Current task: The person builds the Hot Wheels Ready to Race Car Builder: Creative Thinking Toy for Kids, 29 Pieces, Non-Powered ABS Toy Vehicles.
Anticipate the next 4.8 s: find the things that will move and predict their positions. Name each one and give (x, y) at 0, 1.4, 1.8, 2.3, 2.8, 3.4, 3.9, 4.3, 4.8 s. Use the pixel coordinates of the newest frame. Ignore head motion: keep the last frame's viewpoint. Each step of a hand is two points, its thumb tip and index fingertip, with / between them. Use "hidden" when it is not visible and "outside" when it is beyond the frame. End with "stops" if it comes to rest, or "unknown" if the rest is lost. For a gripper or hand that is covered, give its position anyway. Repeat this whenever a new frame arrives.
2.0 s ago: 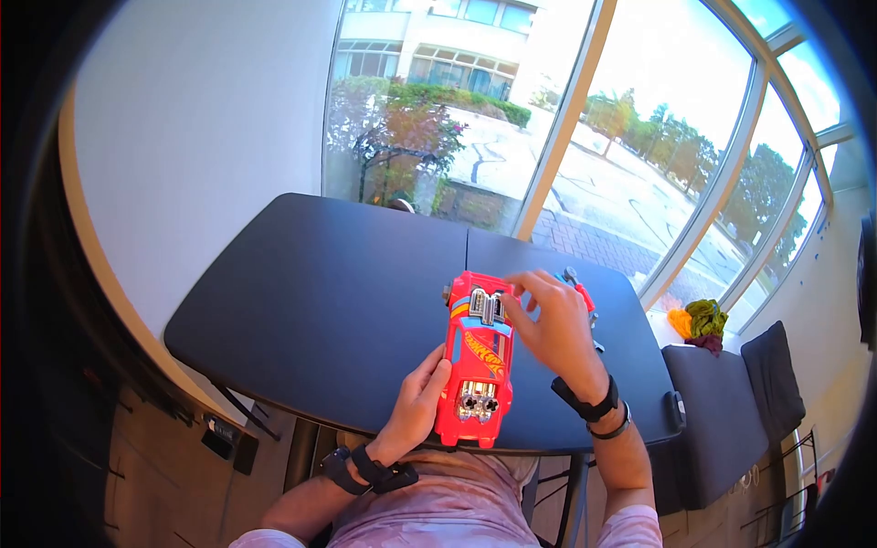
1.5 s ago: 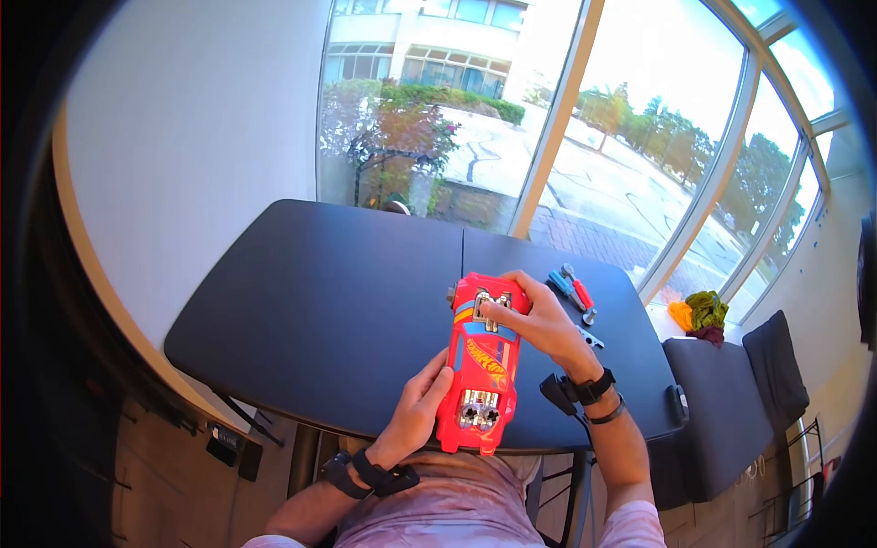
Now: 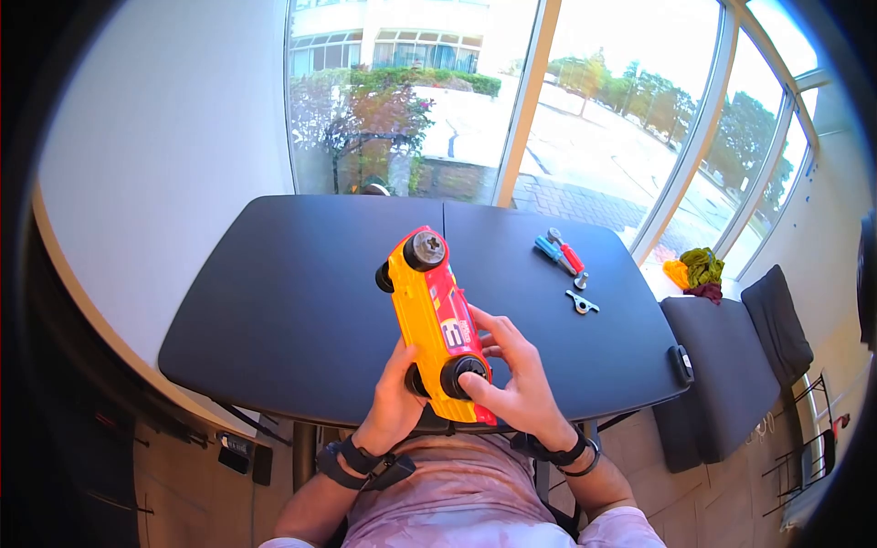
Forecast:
gray plastic bumper piece: (582, 303) (574, 301) (569, 299) (526, 234) (436, 243) (452, 246) stops
left hand: (405, 341)/(432, 319) (400, 335)/(416, 300) (401, 335)/(419, 299) (404, 336)/(422, 300) (420, 357)/(421, 303) stops
right hand: (462, 378)/(471, 305) (578, 309)/(584, 302) (571, 312)/(577, 309) (534, 266)/(540, 260) (459, 264)/(452, 244) (459, 265)/(454, 240) (483, 247)/(485, 208) (570, 230)/(569, 210) (586, 279)/(575, 271)

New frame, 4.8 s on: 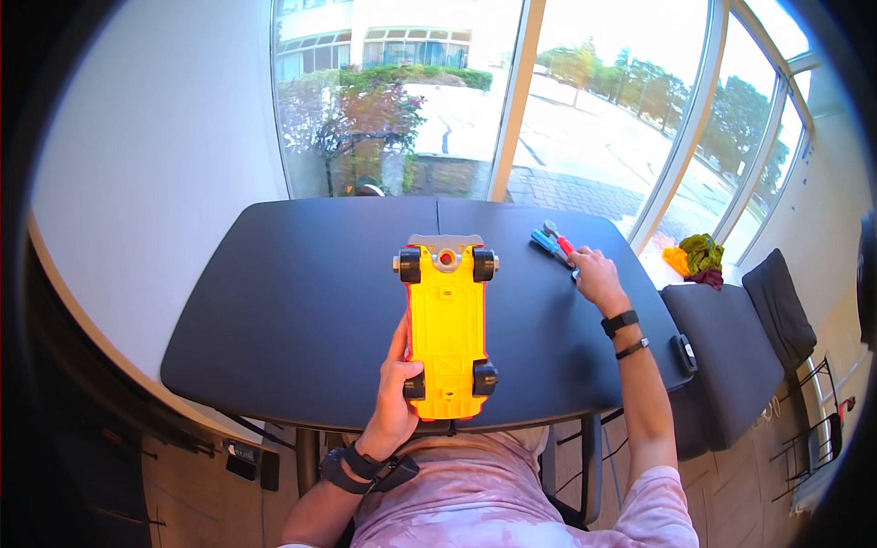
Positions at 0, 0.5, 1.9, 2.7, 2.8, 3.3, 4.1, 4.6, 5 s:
gray plastic bumper piece: (447, 244) (445, 244) (430, 243) (434, 242) (434, 241) (435, 241) (434, 241) (418, 235) (515, 340)
gray plastic screw: (577, 275) hidden (444, 257) (440, 257) (443, 258) (447, 259) (450, 259) (420, 250) hidden
right hand: (584, 271)/(572, 263) (568, 262)/(564, 257) (448, 271)/(450, 255) (450, 278)/(453, 254) (453, 281)/(453, 257) (447, 272)/(457, 246) (446, 274)/(458, 247) (465, 372)/(452, 330) (515, 343)/(485, 350)

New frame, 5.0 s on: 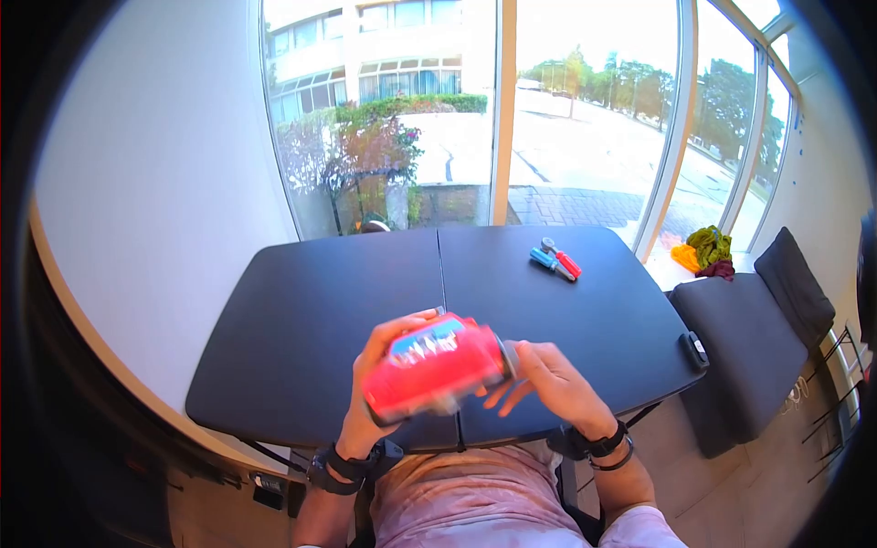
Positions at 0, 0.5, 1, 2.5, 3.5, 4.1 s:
red and yellow toy car: (434, 366) (469, 320) (455, 315) (445, 338) (442, 318) hidden
left hand: (445, 381)/(422, 326) (401, 336)/(399, 310) (444, 373)/(425, 320) (409, 356)/(394, 336) (399, 353)/(392, 341) (397, 354)/(393, 343)
right hand: (504, 357)/(480, 366) (498, 352)/(482, 326) (473, 357)/(475, 324) (457, 399)/(447, 339) (445, 376)/(444, 326) unknown

